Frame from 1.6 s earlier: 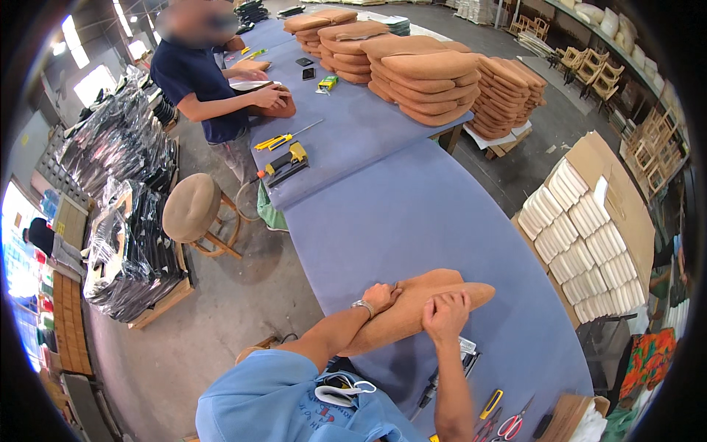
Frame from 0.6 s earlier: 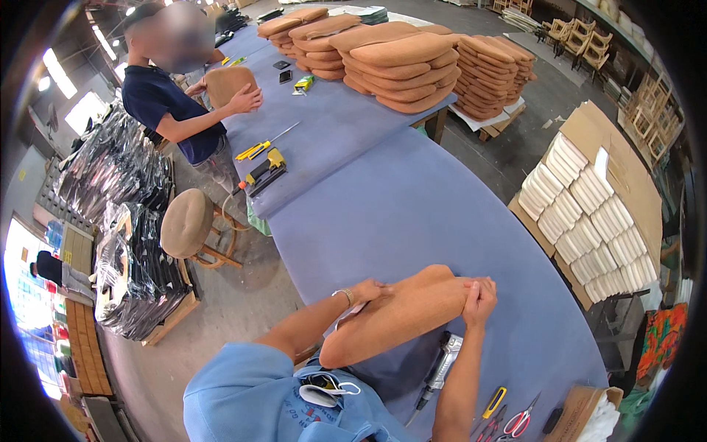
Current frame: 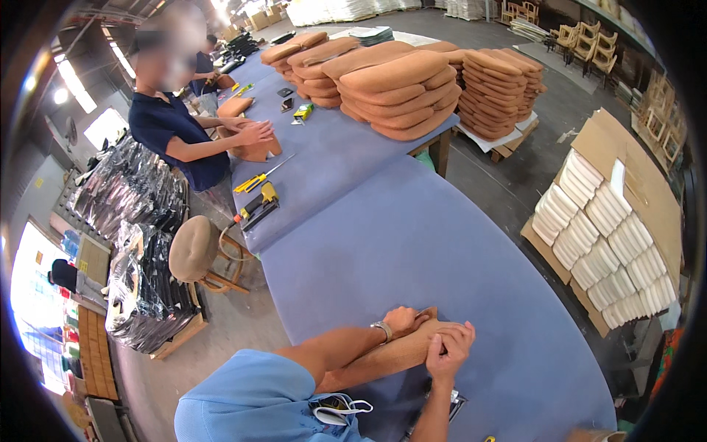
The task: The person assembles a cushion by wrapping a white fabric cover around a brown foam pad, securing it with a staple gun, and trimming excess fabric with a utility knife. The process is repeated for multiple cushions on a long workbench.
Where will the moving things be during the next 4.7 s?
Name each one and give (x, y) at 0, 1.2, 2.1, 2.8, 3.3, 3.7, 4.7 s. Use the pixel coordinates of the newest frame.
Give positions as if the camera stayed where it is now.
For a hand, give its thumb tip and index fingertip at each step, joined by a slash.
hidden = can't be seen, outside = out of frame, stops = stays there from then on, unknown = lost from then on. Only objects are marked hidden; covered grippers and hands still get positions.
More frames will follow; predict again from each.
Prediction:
brown fabric-covered cushion: (392, 354) (271, 381) (243, 379) (240, 297) (249, 302) (293, 335) (382, 330)
left hand: (428, 317)/(418, 320) (238, 328)/(256, 313) (242, 375)/(250, 359) (247, 214)/(277, 231) (285, 208)/(316, 223) (315, 284)/(349, 264) (429, 274)/(429, 269)
right hand: (438, 336)/(438, 338) (290, 410)/(302, 381) (246, 379)/(258, 377) (212, 331)/(217, 316) (233, 319)/(210, 291) (297, 330)/(278, 314) (449, 262)/(453, 263)

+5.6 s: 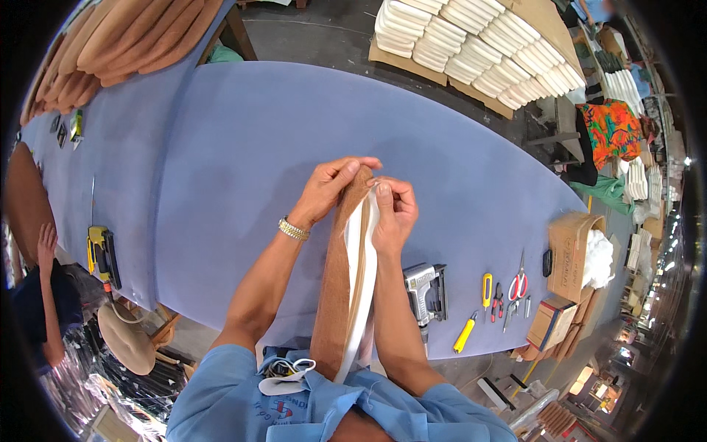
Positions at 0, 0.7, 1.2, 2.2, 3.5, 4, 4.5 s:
silver pneumatic staple gun: (424, 293) (424, 293) (424, 293) (462, 233) (430, 224) (430, 235) (432, 237)
left hand: (354, 161)/(372, 164) (369, 176)/(379, 177) (384, 192)/(386, 172) (383, 210)/(386, 159) (379, 183)/(394, 171) (405, 160)/(395, 191) (404, 157)/(393, 192)
right hand: (383, 186)/(378, 186) (378, 205)/(375, 207) (389, 231)/(392, 225) (442, 249)/(447, 202) (430, 246)/(402, 184) (428, 253)/(403, 187) (419, 247)/(397, 183)

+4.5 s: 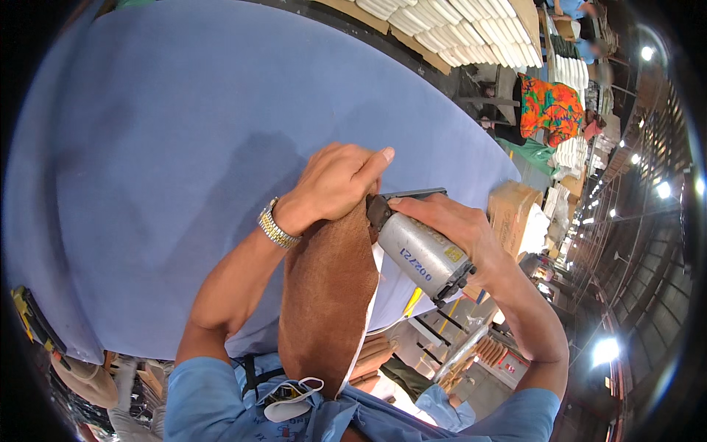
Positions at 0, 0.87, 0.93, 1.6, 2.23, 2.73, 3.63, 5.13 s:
brown fabric-covered cushion: (329, 290) (322, 290) (319, 287) (445, 440) (413, 417) (432, 410) outside (232, 403)
silver pneumatic staple gun: (420, 250) (402, 247) (405, 252) (385, 302) stops
left hand: (392, 153)/(365, 188) (364, 139)/(350, 180) (355, 134)/(348, 175) (541, 427)/(477, 402) (425, 429)/outside (407, 418)/(448, 434) outside outside
right hand: (414, 271)/(394, 200) (403, 269)/(394, 200) (405, 280)/(407, 215) (435, 254)/(441, 223) (515, 383)/(450, 389) (507, 385)/(465, 389) outside (272, 338)/(260, 309)

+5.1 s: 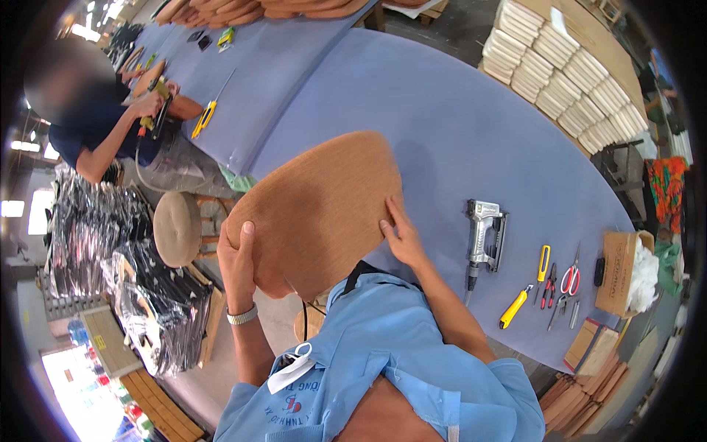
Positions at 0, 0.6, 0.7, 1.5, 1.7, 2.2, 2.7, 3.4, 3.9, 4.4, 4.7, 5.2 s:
brown fabric-covered cushion: (318, 212) (366, 205) (396, 187) (400, 180) (401, 184) (386, 179) (406, 181) (422, 184) (420, 177) stops
left hand: (250, 225)/(241, 210) (316, 245)/(298, 223) (353, 251)/(333, 222) (398, 189)/(380, 150) (409, 166)/(391, 128) (331, 243)/(329, 229) (327, 217)/(344, 211) (364, 215)/(384, 212) (354, 211)/(376, 208) (349, 219)/(355, 211) (359, 223)/(357, 210) (354, 215)/(353, 213)
right hand: (384, 221)/(390, 197) (444, 176)/(435, 174) (451, 170)/(444, 169) (426, 166)/(416, 182) (427, 168)/(416, 183) (422, 160)/(414, 177) (422, 132)/(415, 141) (399, 230)/(397, 219) (376, 223)/(381, 216) (373, 208)/(380, 206) (368, 214)/(374, 211) (371, 233)/(374, 231)

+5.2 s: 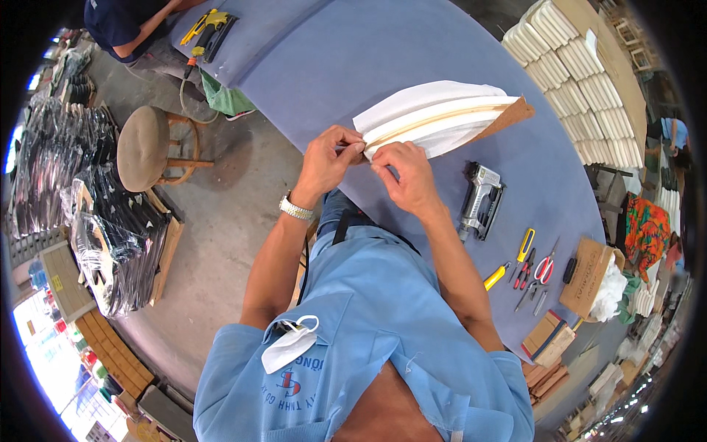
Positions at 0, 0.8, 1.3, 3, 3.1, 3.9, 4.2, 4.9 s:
left hand: (359, 145)/(357, 143) (366, 163)/(361, 142) (370, 167)/(364, 138) (353, 156)/(355, 128) (353, 155)/(356, 128) (354, 149)/(363, 124) (357, 144)/(359, 125) (360, 146)/(353, 124)
right hand: (376, 168)/(380, 167) (375, 174)/(380, 163) (375, 152)/(384, 156) (367, 146)/(368, 151) (367, 145)/(368, 150) (369, 142)/(370, 146) (365, 143)/(366, 148) (469, 201)/(492, 198)

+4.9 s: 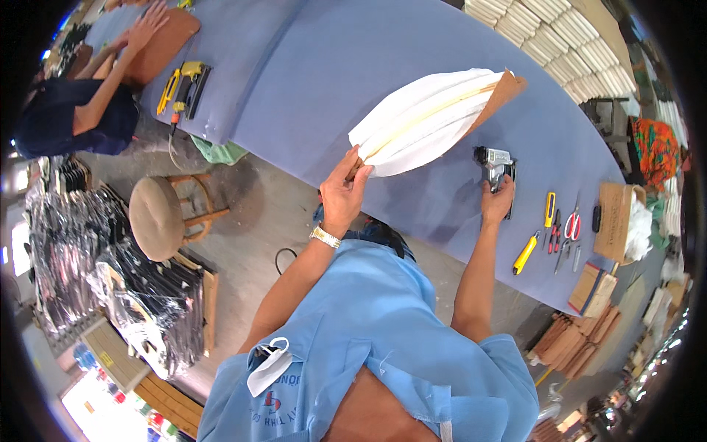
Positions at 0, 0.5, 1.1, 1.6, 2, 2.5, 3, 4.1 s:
brown fabric-covered cushion: (431, 119) (428, 122) (423, 128) (423, 129) (422, 137) (420, 133) (427, 127) (428, 129)
silver pneumatic staple gun: (496, 171) (492, 195) (412, 197) (409, 204) (417, 221) (416, 208) (405, 201) (393, 204)
left hand: (369, 168)/(355, 148) (381, 173)/(368, 153) (379, 183)/(376, 158) (378, 190)/(374, 159) (385, 204)/(370, 162) (380, 195)/(366, 159) (374, 182)/(370, 154) (368, 187)/(368, 159)
right hand: (486, 182)/(506, 173) (478, 198)/(487, 191) (403, 220)/(411, 202) (399, 230)/(402, 202) (406, 244)/(406, 216) (404, 230)/(413, 207) (399, 221)/(405, 199) (392, 222)/(394, 195)

